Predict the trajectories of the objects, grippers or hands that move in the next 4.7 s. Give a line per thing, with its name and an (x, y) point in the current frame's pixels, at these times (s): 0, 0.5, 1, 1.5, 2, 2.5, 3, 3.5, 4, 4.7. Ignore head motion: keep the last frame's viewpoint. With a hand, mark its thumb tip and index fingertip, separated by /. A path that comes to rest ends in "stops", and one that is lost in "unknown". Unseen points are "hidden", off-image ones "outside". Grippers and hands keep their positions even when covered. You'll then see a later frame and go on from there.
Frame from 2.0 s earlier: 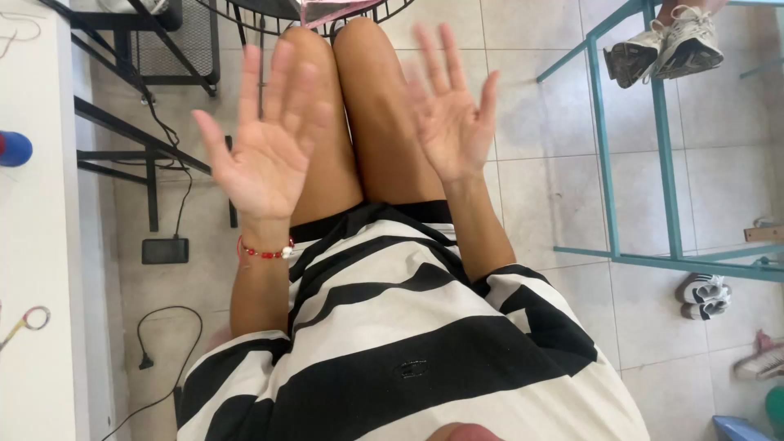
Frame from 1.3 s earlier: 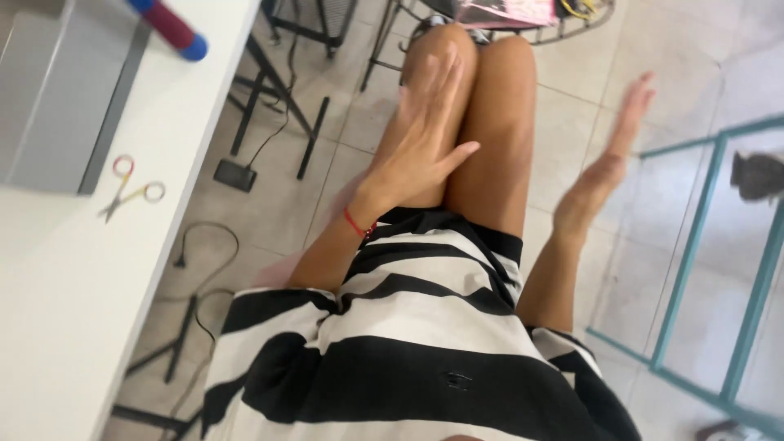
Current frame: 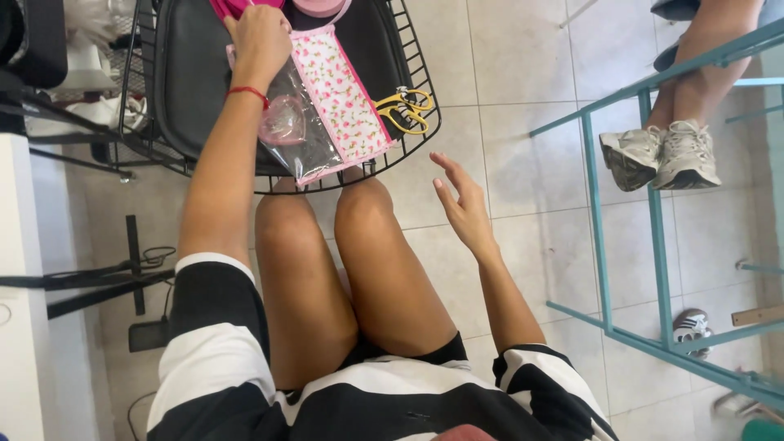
clear pouch with pink floral trim: (321, 103) (337, 99) (391, 180) (345, 285) (347, 264) stops
sewing needle with thread: hidden hidden hidden hidden hidden hidden hidden (320, 334) (339, 318) (484, 301)
left hand: (280, 29)/(286, 31) (297, 33)/(296, 25) (344, 194)/(360, 197) (319, 245)/(324, 237) (134, 236)/(113, 228) (63, 232)/(36, 236) (78, 223)/(48, 235) (316, 323)/(308, 315) (323, 318)/(318, 305) (339, 287)/(341, 269)
right hand: (436, 180)/(435, 154) (446, 189)/(449, 160) (444, 225)/(484, 177) (390, 275)/(391, 236) (405, 243)/(413, 215) (406, 251)/(413, 225) (370, 262)/(371, 232) (348, 354)/(343, 361) (416, 289)/(419, 285) (529, 278)/(528, 272)

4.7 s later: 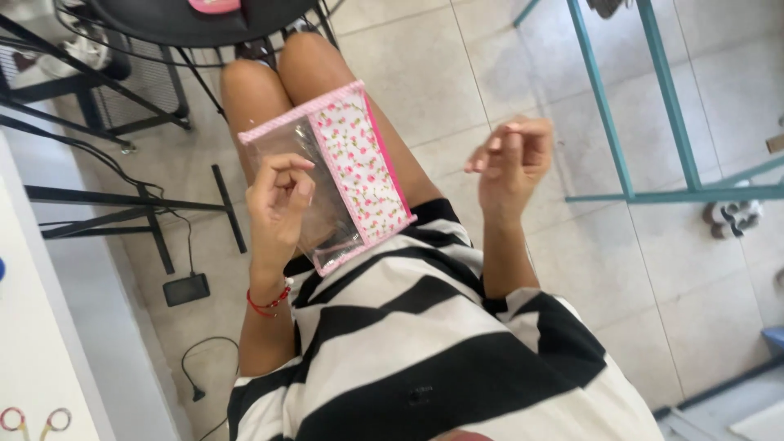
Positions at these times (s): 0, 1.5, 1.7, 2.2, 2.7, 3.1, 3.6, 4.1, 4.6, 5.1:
clear pouch with pink floral trim: (336, 175) (327, 227) (323, 234) (334, 231) (333, 232) (334, 231) (332, 232) (330, 235) (328, 230) (336, 225)
sewing needle with thread: (470, 167) (371, 180) (392, 167) (368, 170) (368, 168) (364, 167) (364, 161) (410, 150) (471, 134) (369, 153)
left hand: (309, 180)/(311, 166) (352, 156)/(352, 155) (348, 167)/(356, 163) (356, 178)/(360, 173) (350, 177)/(356, 167) (349, 178)/(356, 170) (350, 175)/(355, 166) (353, 172)/(355, 163) (350, 158)/(345, 157) (350, 168)/(346, 165)
right hand: (516, 132)/(515, 127) (373, 190)/(385, 191) (402, 172)/(411, 175) (377, 162)/(376, 162) (370, 156)/(375, 159) (369, 163)/(369, 164) (368, 160)/(369, 158) (359, 170)/(361, 167) (540, 140)/(545, 131) (381, 148)/(377, 152)

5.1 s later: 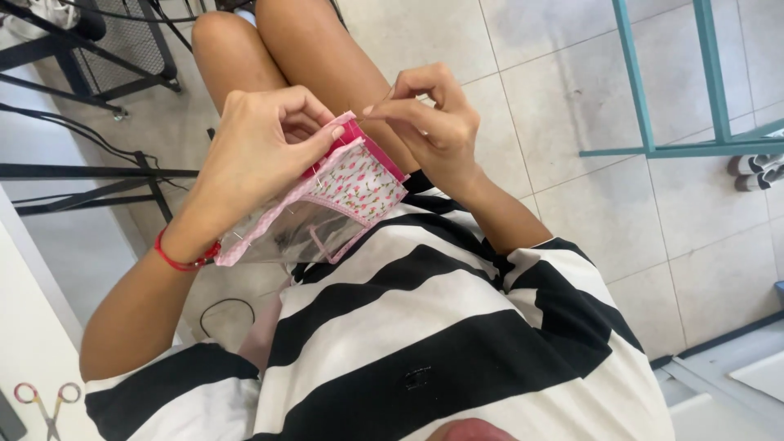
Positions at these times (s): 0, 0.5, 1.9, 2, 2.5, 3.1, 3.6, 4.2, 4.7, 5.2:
clear pouch with pink floral trim: (331, 198) (325, 200) (325, 198) (323, 194) (338, 196) (304, 209) (307, 220) (297, 215) (301, 211) (339, 195)
sewing needle with thread: (361, 116) (359, 110) hidden hidden hidden hidden hidden (353, 180) (379, 175) hidden
left hand: (339, 135)/(336, 131) (340, 129)/(337, 122) (337, 114)/(332, 113) (345, 107)/(340, 107) (358, 111)/(351, 111) (322, 140)/(332, 138) (327, 154)/(337, 141) (355, 200)/(345, 208) (365, 202)/(354, 205) (348, 165)/(331, 174)
right hand: (375, 110)/(370, 114) (371, 108)/(363, 108) (359, 108)/(371, 102) (362, 108)/(373, 105) (373, 111)/(377, 106) outside (326, 112)/(324, 110) (367, 184)/(367, 191) (383, 176)/(388, 175) (388, 182)/(397, 140)

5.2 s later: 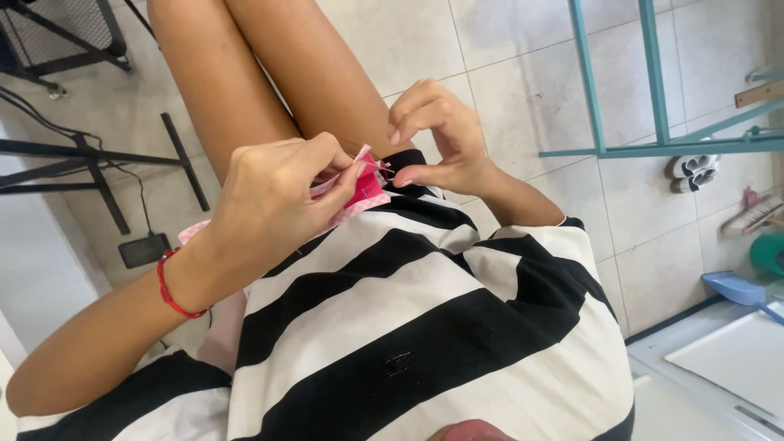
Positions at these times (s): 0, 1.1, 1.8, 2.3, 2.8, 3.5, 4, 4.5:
clear pouch with pink floral trim: (343, 196) (364, 198) (358, 191) (359, 192) (357, 193) (339, 199) stops
sewing needle with thread: hidden hidden hidden hidden hidden (371, 114) outside outside
left hand: (352, 165)/(337, 174) (371, 164)/(366, 161) (371, 154)/(364, 153) (373, 152)/(362, 154) (368, 158)/(368, 151) (355, 150)/(360, 146) (361, 152)/(366, 148) (358, 154)/(374, 148)
right hand: (388, 183)/(400, 142) (381, 164)/(373, 113) (425, 153)/(377, 88) (384, 158)/(355, 90) (409, 95)/(360, 86) (369, 99)/(368, 101) (457, 1)/outside (485, 6)/outside

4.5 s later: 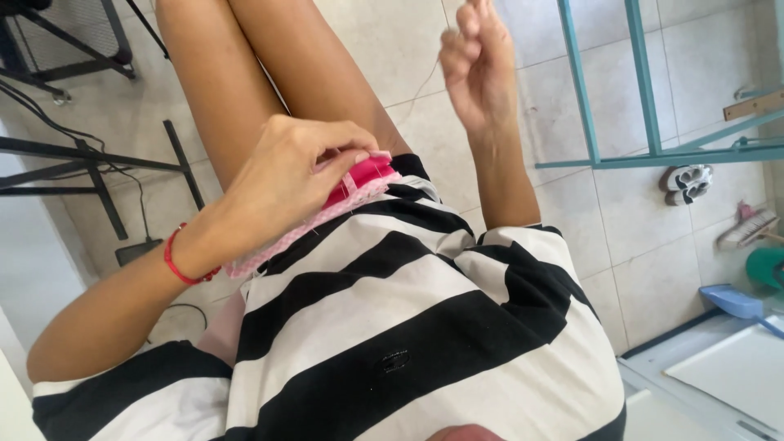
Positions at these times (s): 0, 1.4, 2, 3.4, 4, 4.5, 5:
left hand: (362, 155)/(378, 149) (385, 148)/(374, 145) (362, 139)/(368, 136) (361, 135)/(365, 136) (362, 138)/(372, 133) (363, 139)/(367, 137) (357, 131)/(356, 123)
right hand: (482, 19)/outside (394, 135)/(397, 139) (379, 120)/(378, 119) (385, 131)/(384, 127) (378, 132)/(383, 129) (381, 128)/(381, 124) (372, 134)/(376, 122)

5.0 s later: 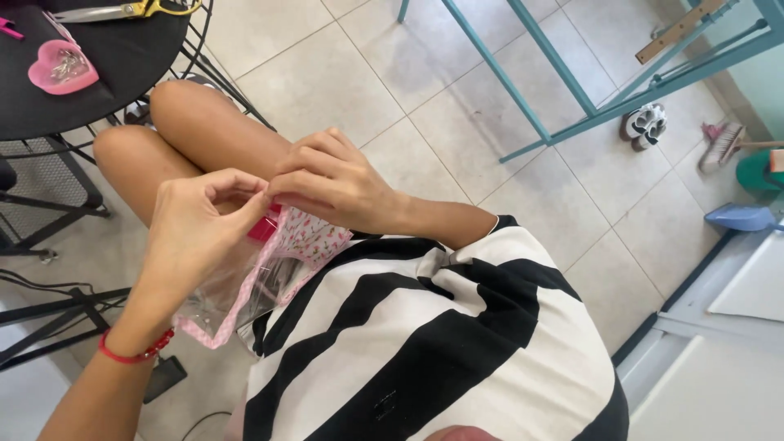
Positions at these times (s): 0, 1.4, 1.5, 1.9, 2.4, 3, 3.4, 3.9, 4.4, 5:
clear pouch with pink floral trim: (267, 262) (252, 242) (248, 244) (252, 243) (258, 251) (253, 249) (252, 249) (265, 244) (254, 241) (255, 232)
left hand: (263, 199)/(263, 191) (238, 201)/(234, 181) (244, 200)/(243, 192) (241, 198)/(244, 185) (239, 205)/(245, 194) (244, 205)/(249, 198) (244, 205)/(248, 197) (250, 212)/(255, 215) (267, 261)/(269, 243) (260, 246)/(261, 231)
right hand: (275, 197)/(272, 187) (274, 166)/(279, 160) (271, 168)/(278, 161) (272, 165)/(278, 158) (276, 189)/(258, 187) (277, 177)/(267, 176) (276, 180)/(264, 178) (286, 191)/(279, 196) (310, 232)/(315, 227) (301, 226)/(311, 221)

